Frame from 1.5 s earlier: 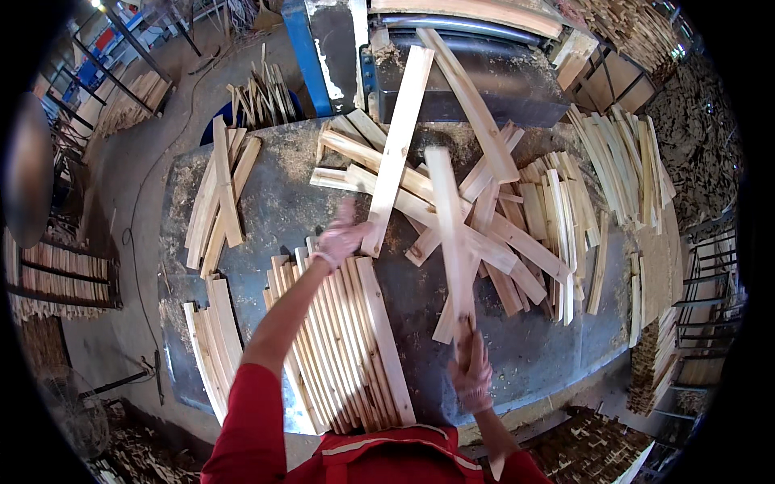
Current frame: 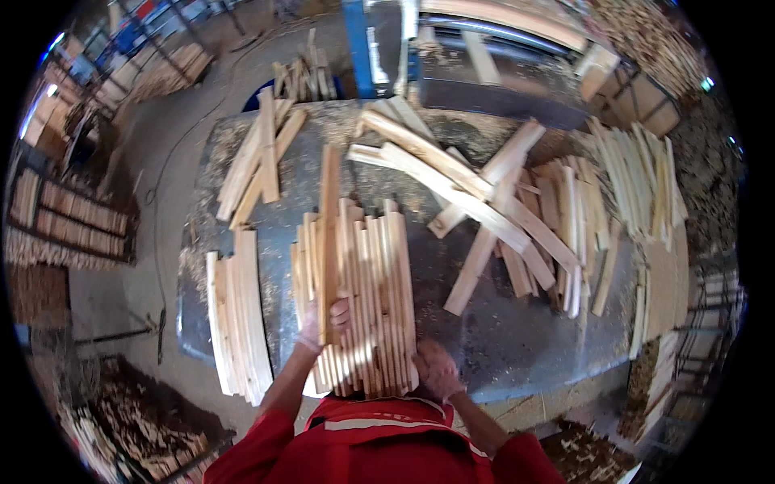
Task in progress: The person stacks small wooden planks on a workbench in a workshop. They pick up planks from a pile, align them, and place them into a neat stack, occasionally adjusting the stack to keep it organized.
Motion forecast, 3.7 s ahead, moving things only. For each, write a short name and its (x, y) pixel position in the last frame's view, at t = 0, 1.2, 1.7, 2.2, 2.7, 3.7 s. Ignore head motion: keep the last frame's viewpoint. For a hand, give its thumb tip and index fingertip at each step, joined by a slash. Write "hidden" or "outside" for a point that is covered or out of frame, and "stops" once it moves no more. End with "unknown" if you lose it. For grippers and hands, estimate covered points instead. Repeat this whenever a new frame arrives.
pale wooden plank: (328, 242) (393, 284) hidden hidden hidden hidden
knotty wooden plank: (426, 155) (421, 148) (414, 290) (422, 316) stops
yellowish wooden plank: (481, 57) (481, 57) (515, 79) (512, 134) (461, 175) (409, 292)
rough-edged tan plank: hidden (507, 59) (507, 59) (507, 59) (507, 59) (489, 177)
left hand: (325, 289)/(341, 295) (407, 242)/(399, 222) (497, 129)/(490, 133) (451, 261)/(454, 245) (442, 216)/(444, 208) (419, 337)/(416, 332)
right hand: (417, 357)/(424, 339) (459, 189)/(462, 170) (416, 361)/(425, 341) (453, 222)/(464, 206) (477, 230)/(456, 235) (478, 248)/(473, 248)

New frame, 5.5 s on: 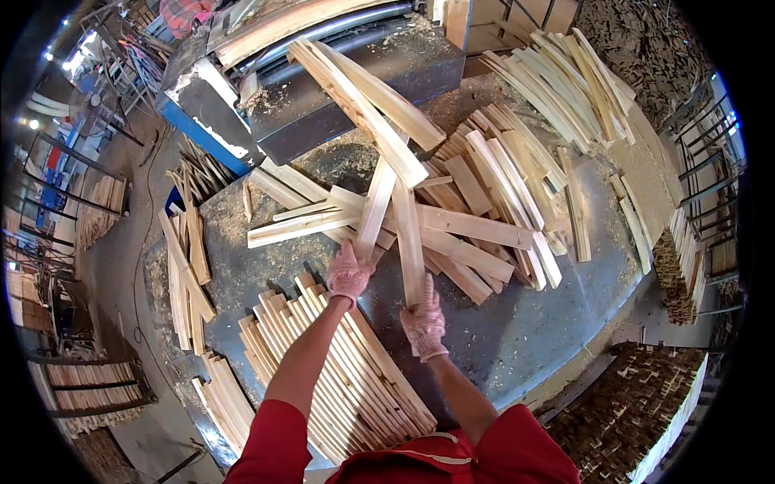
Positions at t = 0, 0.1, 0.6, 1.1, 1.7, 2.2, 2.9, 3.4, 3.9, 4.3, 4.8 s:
pale wooden plank: (377, 203) (376, 203) (349, 307) (302, 366) (278, 371) (255, 368) (269, 358) (247, 397) (254, 418) (254, 418) hidden
pinkish wooden plank: (409, 244) (411, 249) (432, 354) (387, 374) (381, 353) (389, 344) hidden hidden hidden hidden hidden
knotty pale plank: (361, 111) (361, 111) (361, 111) (361, 111) (361, 111) (350, 252) (400, 352) (400, 352) (400, 352) hidden hidden
long wooden plank: (387, 97) (387, 97) (387, 97) (387, 97) (387, 97) (387, 97) (387, 97) (362, 114) (405, 304) (294, 327) (243, 368)
brown-streaked wooden plank: hidden hidden hidden hidden (178, 236) (178, 236) (178, 236) (178, 236) (178, 236) (178, 236) (348, 102)
left hand: (371, 268)/(346, 242) (370, 267)/(350, 247) (345, 361)/(341, 344) (333, 401)/(331, 378) (300, 401)/(318, 391) (278, 407)/(290, 394) (290, 392)/(309, 384) (279, 438)/(281, 433) (278, 455)/(262, 453) (342, 350)/(345, 343) (275, 402)/(280, 404)
right hand: (402, 311)/(428, 279) (412, 317)/(434, 282) (467, 401)/(454, 370) (437, 401)/(397, 401) (418, 394)/(408, 367) (388, 302)/(408, 270) (429, 357)/(434, 333) (413, 209)/(431, 169) (448, 378)/(465, 348) (378, 373)/(379, 349) (415, 176)/(421, 148)

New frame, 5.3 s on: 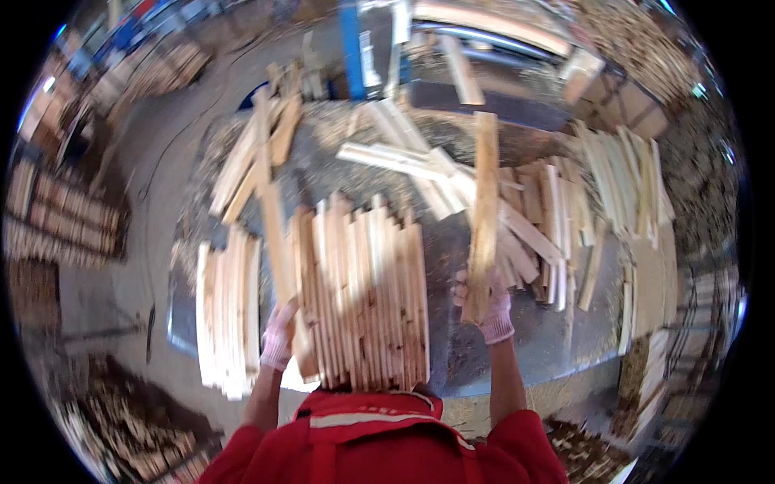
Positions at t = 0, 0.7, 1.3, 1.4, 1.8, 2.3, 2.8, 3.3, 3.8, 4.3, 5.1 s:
long wooden plank: (282, 272) (316, 297) (272, 271) (258, 267) (256, 284) (248, 279) (241, 285) (247, 283) (318, 290) (325, 278) (325, 278)
brown-streaked wooden plank: (482, 215) (307, 295) hidden hidden hidden hidden hidden hidden hidden hidden hidden
light wooden plank: (461, 69) (461, 69) (461, 69) (461, 69) (462, 105) (417, 125) (421, 149) (433, 228) (444, 273) (416, 276) (410, 295)
left hand: (294, 313)/(299, 302) (339, 304)/(337, 297) (322, 310)/(302, 290) (292, 316)/(283, 308) (265, 333)/(259, 339) (259, 329)/(248, 330) (265, 332)/(255, 332) (261, 329)/(257, 332) (319, 304)/(315, 312) (244, 335)/(226, 332) (254, 326)/(247, 321)
right hand: (498, 269)/(470, 266) (387, 328)/(389, 309) (340, 348)/(341, 310) (354, 314)/(362, 277) (491, 156)/(499, 154) (439, 170)/(435, 168) (445, 136)/(434, 118) (458, 241)/(459, 240) (455, 282)/(444, 286) (414, 329)/(434, 301) (342, 310)/(353, 280)

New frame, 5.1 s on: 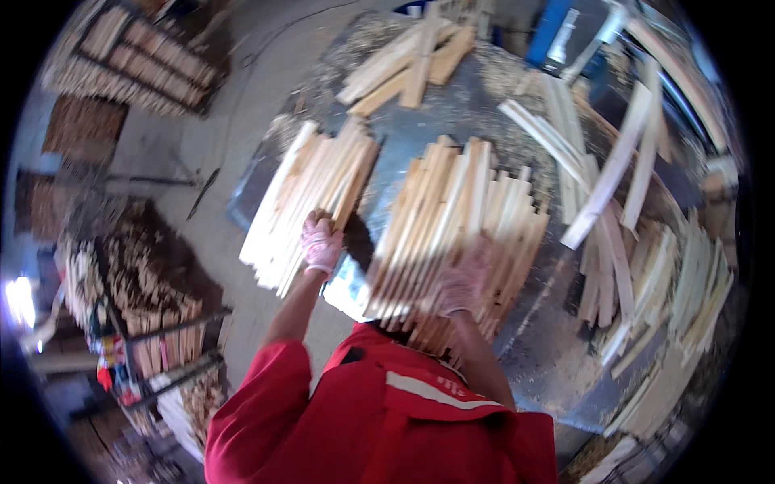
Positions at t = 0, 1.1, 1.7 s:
stack of wooden planks: (455, 244) (489, 270) (478, 262)
left hand: (340, 233)/(334, 224) (443, 276)/(432, 259) (452, 252)/(447, 233)
right hand: (446, 259)/(473, 235) (534, 291)/(543, 283) (511, 290)/(515, 285)

